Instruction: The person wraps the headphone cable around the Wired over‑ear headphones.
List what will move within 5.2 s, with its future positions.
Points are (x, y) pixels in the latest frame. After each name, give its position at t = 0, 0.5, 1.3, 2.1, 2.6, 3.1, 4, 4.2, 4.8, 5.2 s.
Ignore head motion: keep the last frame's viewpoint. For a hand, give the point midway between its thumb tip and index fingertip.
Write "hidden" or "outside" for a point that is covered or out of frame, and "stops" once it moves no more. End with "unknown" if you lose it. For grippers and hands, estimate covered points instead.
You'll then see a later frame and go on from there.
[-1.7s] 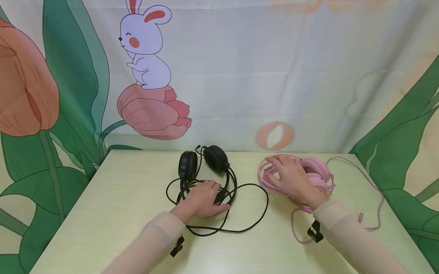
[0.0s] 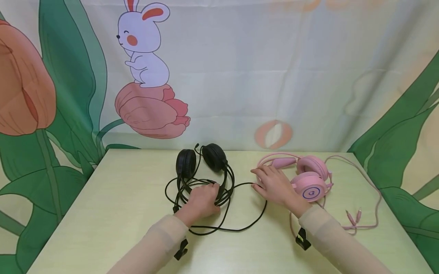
black wired over-ear headphones: (204, 175) (204, 168) (203, 155) (204, 148) (209, 150) (211, 148) (218, 131) (220, 128) stops
left hand: (214, 191) (213, 183) (206, 163) (199, 145) (192, 139) (189, 139) (189, 127) (189, 125) (192, 124) (188, 125)
right hand: (244, 173) (243, 174) (243, 174) (244, 170) (244, 168) (243, 166) (237, 163) (234, 162) (225, 164) (222, 161)

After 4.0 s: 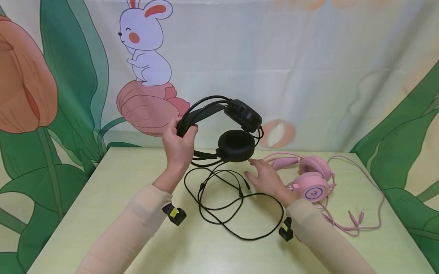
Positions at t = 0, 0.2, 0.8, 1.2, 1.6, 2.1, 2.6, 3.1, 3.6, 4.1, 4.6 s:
black wired over-ear headphones: (221, 131) (223, 128) (227, 127) (224, 126) (218, 127) (202, 130) (193, 132) (195, 136) (189, 133) (205, 144) (213, 143)
left hand: (191, 126) (191, 124) (194, 124) (190, 124) (185, 125) (172, 128) (165, 130) (168, 132) (164, 127) (182, 131) (187, 133)
right hand: (239, 163) (236, 162) (226, 163) (224, 160) (228, 162) (248, 155) (246, 164) (244, 171) (243, 170) (241, 157) (231, 158)

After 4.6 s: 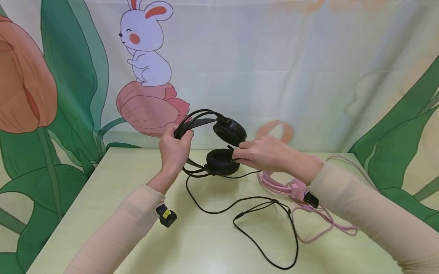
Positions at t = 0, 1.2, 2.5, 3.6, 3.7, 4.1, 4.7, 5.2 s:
black wired over-ear headphones: (213, 143) (221, 157) (228, 161) (231, 177) (231, 177) (228, 172) (224, 160) (219, 155)
left hand: (187, 133) (195, 143) (195, 147) (192, 157) (192, 157) (191, 155) (189, 150) (185, 148)
right hand: (231, 158) (237, 134) (236, 138) (238, 140) (237, 140) (237, 142) (241, 151) (251, 152)

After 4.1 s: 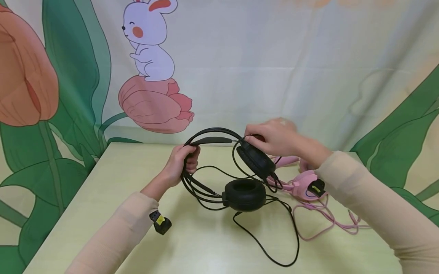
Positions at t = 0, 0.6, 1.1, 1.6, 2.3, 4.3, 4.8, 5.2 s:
black wired over-ear headphones: (230, 169) (227, 158) (221, 153) (219, 153) (227, 158) (244, 177) (243, 159) (235, 146)
left hand: (194, 152) (191, 146) (187, 145) (186, 146) (193, 149) (201, 157) (198, 152) (194, 147)
right hand: (240, 139) (244, 148) (254, 150) (252, 152) (246, 151) unknown

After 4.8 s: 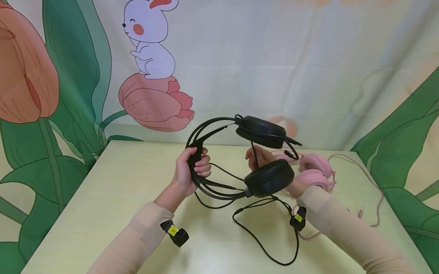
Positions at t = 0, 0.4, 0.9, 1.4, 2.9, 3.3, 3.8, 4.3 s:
black wired over-ear headphones: (243, 158) (236, 145) (225, 138) (215, 140) (205, 147) (205, 148) (203, 150) (203, 154)
left hand: (198, 150) (194, 146) (187, 142) (180, 142) (175, 144) (177, 144) (178, 144) (179, 147)
right hand: (241, 151) (231, 168) (224, 184) (227, 188) (234, 176) (242, 164) (254, 153) (265, 122)

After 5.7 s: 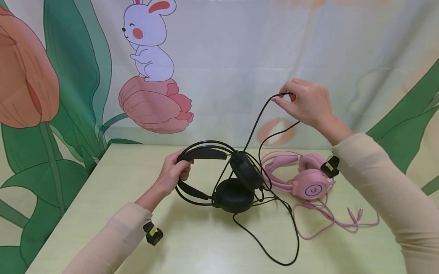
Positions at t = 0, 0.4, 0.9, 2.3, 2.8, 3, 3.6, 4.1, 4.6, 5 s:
black wired over-ear headphones: (222, 176) (227, 179) (231, 181) (239, 163) (234, 151) (231, 148) (220, 143) (204, 135) (196, 138) (196, 141)
left hand: (189, 160) (191, 162) (193, 165) (194, 153) (192, 149) (191, 148) (183, 144) (173, 143) (167, 146) (166, 147)
right hand: (267, 102) (265, 104) (260, 107) (265, 132) (233, 158) (232, 161) (228, 170) (226, 182) (231, 186) (234, 183)

